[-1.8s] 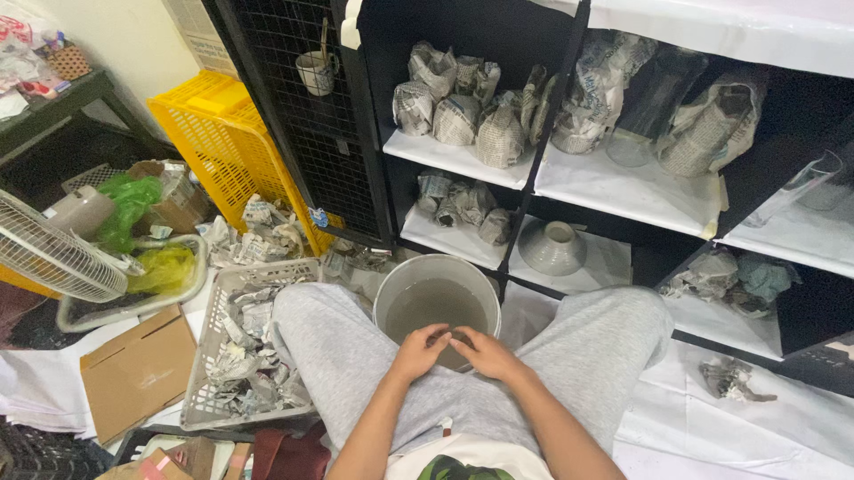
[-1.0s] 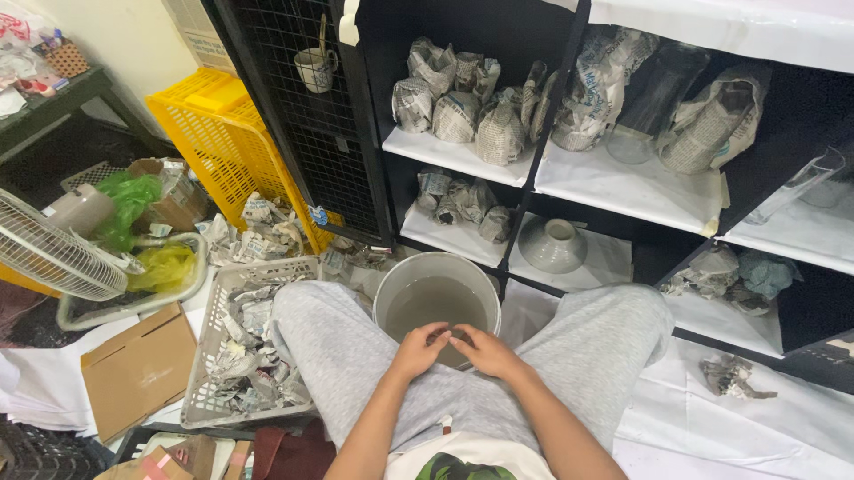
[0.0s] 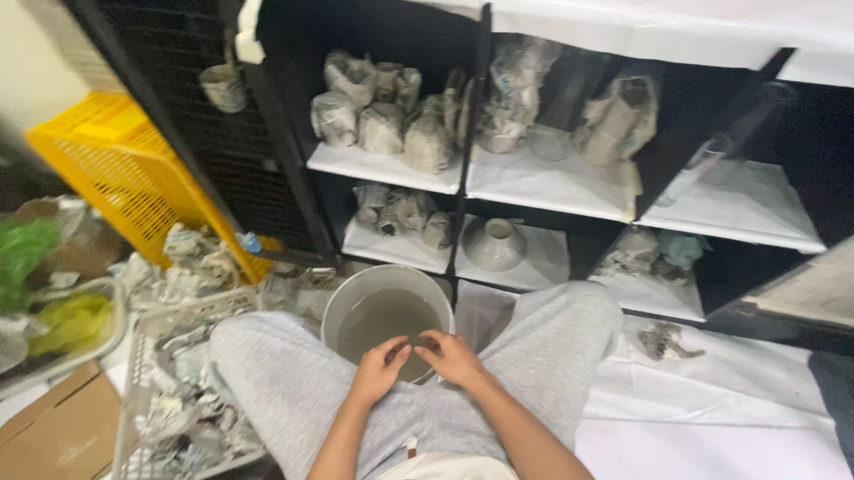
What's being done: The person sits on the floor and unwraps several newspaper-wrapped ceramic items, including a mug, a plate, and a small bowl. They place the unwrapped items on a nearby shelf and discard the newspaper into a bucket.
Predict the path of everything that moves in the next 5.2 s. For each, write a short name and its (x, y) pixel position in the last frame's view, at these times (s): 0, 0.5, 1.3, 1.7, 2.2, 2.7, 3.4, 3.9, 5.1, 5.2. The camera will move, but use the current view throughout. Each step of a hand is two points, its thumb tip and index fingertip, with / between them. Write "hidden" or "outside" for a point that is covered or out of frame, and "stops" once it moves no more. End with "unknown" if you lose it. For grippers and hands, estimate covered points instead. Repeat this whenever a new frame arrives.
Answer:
tall clear glass vase: (621, 115) (621, 115) (621, 115) (607, 116) (612, 110) (614, 106) (500, 261) (401, 340) (387, 344) (385, 346)
outer newspaper wrapping sheet: (615, 123) (615, 123) (615, 123) (603, 120) (610, 107) (612, 104) (500, 261) (406, 334) (388, 328) (387, 327)
left hand: (408, 350)/(406, 338) (429, 342)/(432, 331) (445, 351)/(447, 345) (444, 350)/(449, 345) (438, 349)/(445, 347) (439, 349)/(446, 346) (442, 349)/(439, 318) (378, 349)/(389, 336) (350, 342)/(366, 322) (353, 342)/(370, 325)
right hand: (418, 351)/(422, 336) (463, 331)/(464, 322) (595, 167)/(651, 123) (594, 124)/(632, 80) (597, 110)/(657, 70) (592, 118)/(646, 86) (517, 264)/(528, 247) (416, 349)/(426, 323) (443, 342)/(462, 302) (449, 332)/(466, 294)

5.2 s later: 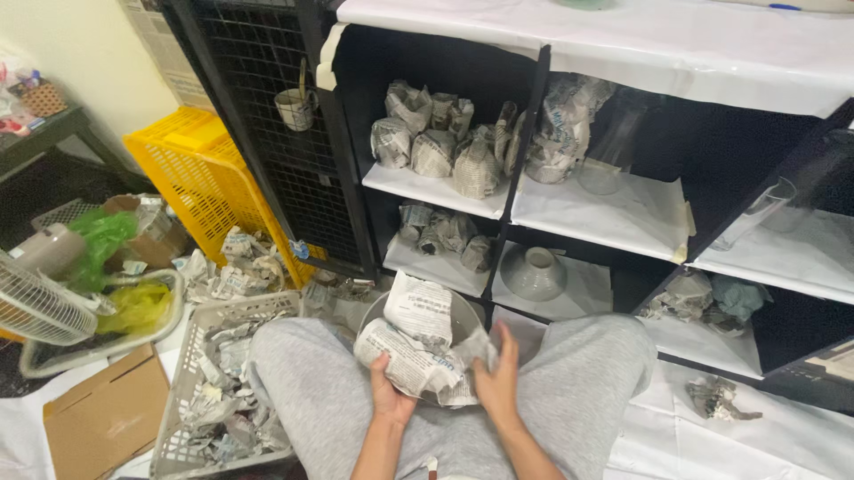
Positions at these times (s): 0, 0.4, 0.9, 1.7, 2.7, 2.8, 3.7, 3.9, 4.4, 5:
tall clear glass vase: (414, 363) (424, 373) (427, 371) (435, 371) (488, 367) (491, 366) (527, 343) (522, 344) (502, 351) (496, 368)
outer newspaper wrapping sheet: (418, 344) (436, 360) (437, 363) (440, 362) (444, 376) (446, 375) (436, 402) (446, 408) (447, 401) (417, 372)
newspaper sheet with blue lettering: hidden hidden hidden hidden (486, 335) (491, 333) (538, 327) (531, 328) (506, 331) (497, 352)
left hand: (384, 355)/(401, 340) (407, 361)/(423, 351) (402, 355)/(420, 346) (416, 361)/(434, 352) (433, 371)/(437, 355) (432, 370)/(436, 354) (391, 395)/(409, 371) (401, 426)/(432, 407) (415, 446)/(438, 415) (392, 392)/(393, 387)
right hand: (479, 357)/(500, 321) (446, 372)/(449, 359) (466, 350)/(458, 353) (430, 386)/(449, 352) (492, 352)/(472, 353) (497, 348)/(473, 352) (536, 339)/(517, 322) (530, 340)/(508, 325) (516, 343)/(480, 339) (514, 373)/(480, 349)

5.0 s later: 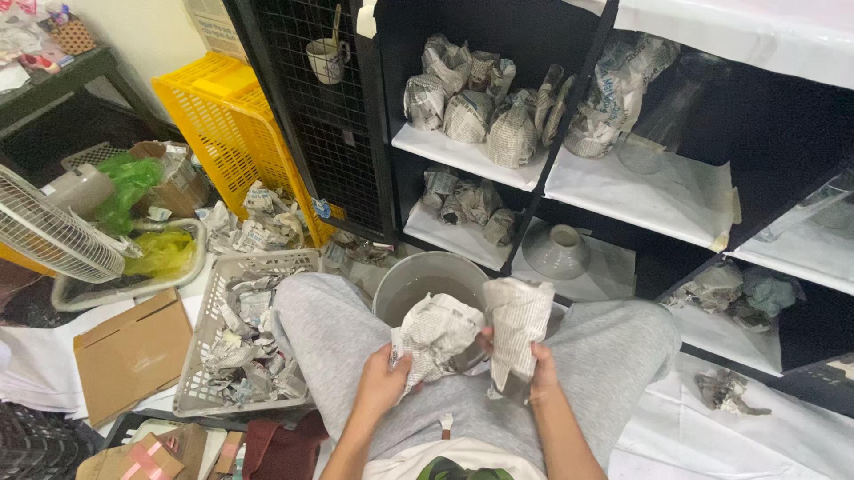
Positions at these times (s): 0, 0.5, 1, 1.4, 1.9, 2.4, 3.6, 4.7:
tall clear glass vase: (515, 340) (452, 341) (448, 359) (434, 374) (433, 377) (438, 379) (474, 351) (478, 344)
outer newspaper wrapping sheet: (435, 337) (425, 384) (311, 331) (219, 368) (279, 351) (279, 356) (265, 350) (265, 350)
newspaper sheet with blue lettering: (516, 324) (450, 321) (444, 335) (428, 355) (429, 361) (432, 363) (474, 335) (480, 330)
left hand: (409, 355)/(409, 351) (416, 391)/(420, 363) (305, 361)/(309, 351) (221, 380)/(231, 382) (293, 387)/(281, 378) (295, 378)/(292, 376) (375, 320)/(388, 311) (463, 327)/(463, 318)
right hand: (533, 345)/(499, 320) (465, 344)/(447, 341) (452, 347)/(428, 356) (441, 371)/(419, 368) (439, 374)/(419, 375) (440, 376)/(419, 372) (487, 347)/(455, 343) (502, 332)/(477, 328)

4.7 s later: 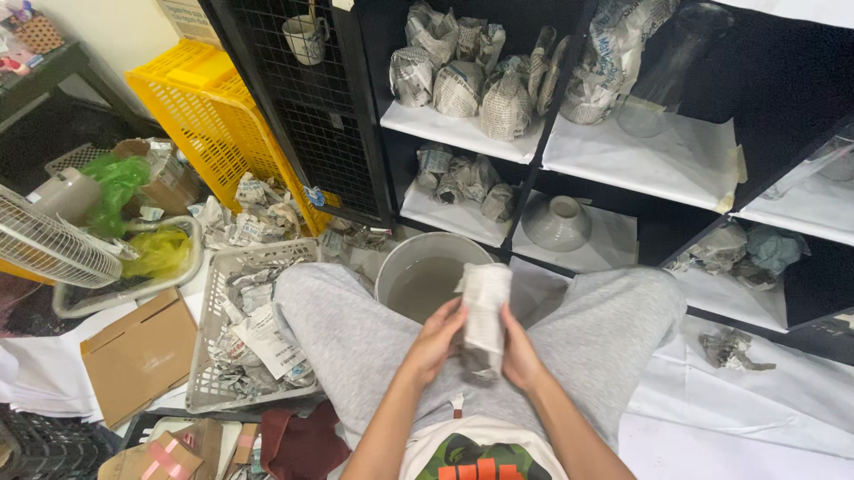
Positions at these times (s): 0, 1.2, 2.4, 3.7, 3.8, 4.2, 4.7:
tall clear glass vase: (483, 323) (476, 308) (502, 336) (565, 277) (598, 251) (735, 166) (705, 124)
newspaper sheet with blue lettering: (484, 309) (465, 308) (487, 309) (534, 294) (541, 293) (539, 327) (487, 333)
left hand: (467, 307)/(466, 298) (439, 307)/(451, 308) (484, 313)/(499, 317) (531, 292)/(540, 290) (537, 301)/(542, 294) (538, 338)/(540, 318) (489, 346)/(483, 320)
right hand: (507, 310)/(481, 307) (508, 306)/(509, 291) (543, 345)/(504, 308) (595, 282)/(601, 240) (607, 274)/(630, 219) (679, 179)/(740, 167) (665, 153)/(735, 140)

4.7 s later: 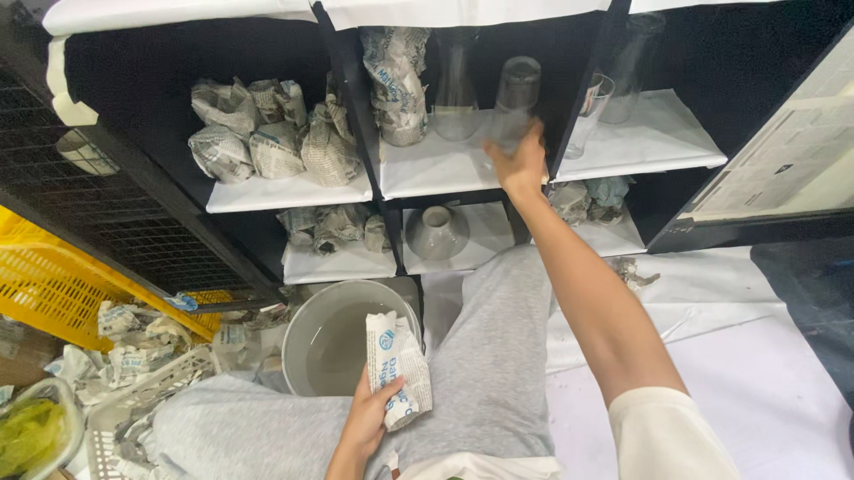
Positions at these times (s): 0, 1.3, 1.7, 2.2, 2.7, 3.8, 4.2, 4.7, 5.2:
tall clear glass vase: (514, 109) (509, 82) stops
newspaper sheet with blue lettering: (398, 367) (396, 361) (302, 382) (282, 413) (330, 374) (324, 370) (325, 383) (332, 432) (281, 466)
left hand: (401, 380)/(391, 355) (396, 371)/(393, 356) (319, 387)/(306, 363) (278, 424)/(278, 403) (328, 389)/(325, 376) (327, 389)/(324, 368) (327, 389)/(323, 373) (301, 430)/(316, 408) (278, 468)/(280, 448)
right hand: (487, 146)/(534, 119) (427, 195)/(433, 175) (304, 383)/(291, 355) (304, 375)/(291, 363) (373, 351)/(366, 333) (350, 396)/(330, 389) (342, 430)/(325, 421) (355, 395)/(334, 383) (290, 423)/(268, 435)

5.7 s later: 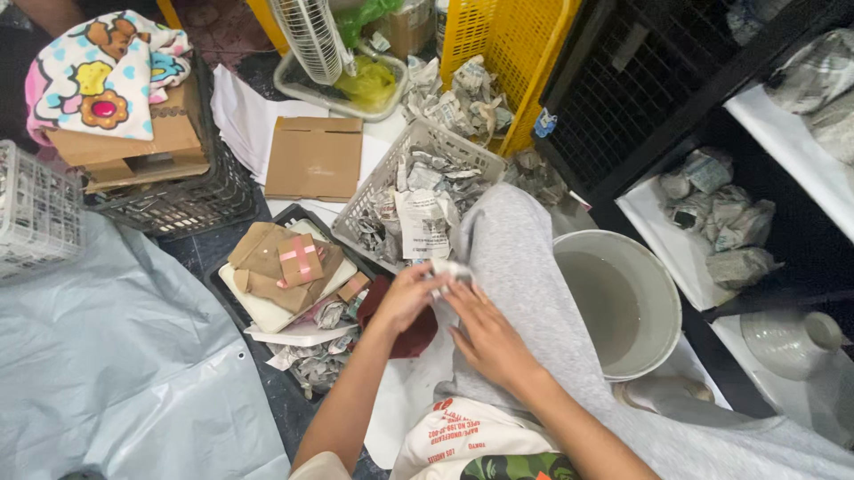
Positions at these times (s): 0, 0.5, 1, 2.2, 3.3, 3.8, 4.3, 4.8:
newspaper sheet with blue lettering: (450, 272) (417, 268) (418, 272) hidden hidden hidden hidden hidden
round newspaper-wrapped item: (834, 131) (834, 131) (834, 131) (834, 131) outside outside outside outside
left hand: (443, 274)/(449, 268) (418, 281)/(423, 278) (429, 287)/(419, 279) (646, 389)/(654, 375) (620, 386)/(626, 371) (624, 391)/(631, 375) (618, 386)/(627, 374) (630, 334)/(640, 329)
right hand: (454, 328)/(450, 296) (444, 342)/(439, 325) (458, 367)/(453, 346) (729, 396)/(735, 379) (839, 169)/outside outside outside (708, 318)/(784, 314)

